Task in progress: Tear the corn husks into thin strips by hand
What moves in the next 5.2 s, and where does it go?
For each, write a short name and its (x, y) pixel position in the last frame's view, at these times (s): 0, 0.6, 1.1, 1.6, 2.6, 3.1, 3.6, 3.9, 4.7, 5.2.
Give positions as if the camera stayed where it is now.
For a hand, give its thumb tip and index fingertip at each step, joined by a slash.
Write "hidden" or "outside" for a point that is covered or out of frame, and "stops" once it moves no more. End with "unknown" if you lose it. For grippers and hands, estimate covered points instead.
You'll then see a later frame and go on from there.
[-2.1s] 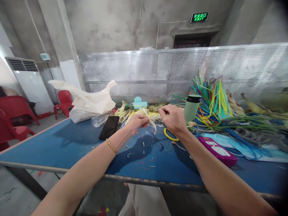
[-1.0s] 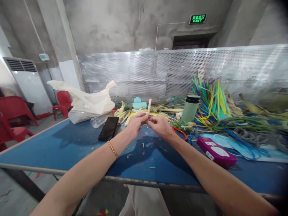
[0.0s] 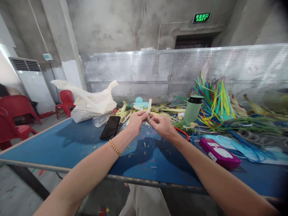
pale corn husk strips: (148, 114) (153, 117) (153, 117) (153, 117) (155, 119) (155, 119) (152, 117) (152, 117) (150, 116) (150, 116)
left hand: (151, 113)/(151, 115) (156, 118)/(155, 119) (156, 119)/(153, 125) (156, 120)/(153, 125) (157, 121)/(154, 124) (159, 123)/(155, 126) (153, 119)/(152, 119) (154, 119)/(152, 121) (153, 117)/(148, 122) (153, 116)/(148, 121)
right hand: (149, 121)/(152, 127) (154, 113)/(156, 118) (153, 115)/(156, 119) (154, 115)/(155, 119) (155, 115)/(156, 119) (155, 116)/(156, 119) (156, 110)/(158, 117) (152, 119)/(153, 122) stops

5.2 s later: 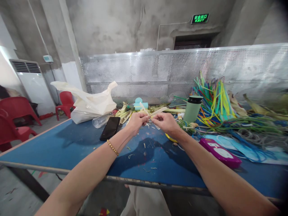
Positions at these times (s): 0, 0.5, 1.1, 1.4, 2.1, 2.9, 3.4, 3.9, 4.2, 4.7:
pale corn husk strips: (150, 116) (151, 117) (150, 117) (150, 117) (152, 117) (152, 119) (153, 119) stops
left hand: (153, 117)/(148, 121) (153, 118)/(151, 120) (154, 118)/(148, 123) (153, 118)/(148, 122) (155, 122)/(154, 121) (154, 120)/(153, 120) (154, 120)/(153, 122) (155, 120)/(154, 122) (154, 121)/(153, 122) (157, 123)/(155, 124)
right hand: (152, 119)/(153, 123) (152, 119)/(153, 123) (153, 120)/(154, 124) (152, 120)/(154, 124) (154, 115)/(155, 118) (153, 117)/(152, 119) (153, 117)/(153, 120) (154, 117)/(154, 120) (158, 111)/(158, 115) (155, 119)/(155, 121)

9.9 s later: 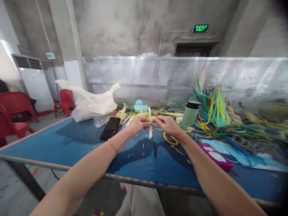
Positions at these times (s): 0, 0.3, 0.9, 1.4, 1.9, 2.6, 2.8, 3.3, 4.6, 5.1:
pale corn husk strips: (151, 122) (153, 123) (153, 124) (154, 125) (148, 117) (149, 117) stops
left hand: (154, 124)/(152, 125) (156, 123)/(152, 128) (156, 129)/(153, 129) (157, 128)/(153, 130) (149, 119)/(148, 120) (152, 118)/(151, 119) (151, 118)/(151, 119) (153, 120)/(152, 118) stops
right hand: (155, 120)/(156, 126) (154, 121)/(155, 124) (153, 122)/(154, 125) (152, 122)/(153, 125) (156, 115)/(155, 117) (151, 120)/(150, 124) (151, 121)/(151, 125) (152, 121)/(153, 126) stops

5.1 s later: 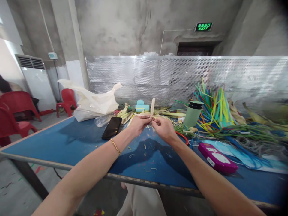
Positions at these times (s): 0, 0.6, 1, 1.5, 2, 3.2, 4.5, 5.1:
left hand: (154, 119)/(153, 117) (155, 120)/(152, 117) (155, 120)/(152, 117) (154, 120)/(153, 117) (154, 119)/(154, 118) (154, 116)/(154, 118) (155, 119)/(154, 123) (156, 120)/(154, 124)
right hand: (152, 122)/(155, 126) (152, 123)/(154, 127) (152, 123)/(154, 128) (152, 122)/(155, 127) (155, 116)/(157, 120) (156, 116)/(158, 119) (153, 118)/(155, 123) (153, 123)/(155, 126)

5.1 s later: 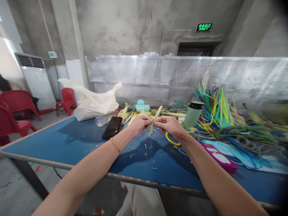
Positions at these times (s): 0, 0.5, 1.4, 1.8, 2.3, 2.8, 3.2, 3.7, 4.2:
pale corn husk strips: (154, 121) (154, 121) (155, 120) (154, 120) (155, 119) (158, 126) (158, 125) (157, 128) (158, 128)
left hand: (156, 120)/(155, 124) (156, 122)/(153, 125) (157, 122)/(155, 123) (155, 124)/(155, 123) (156, 122)/(156, 122) (160, 130)/(158, 130) (162, 127)/(158, 130) (161, 133)/(158, 132) (160, 130)/(157, 130)

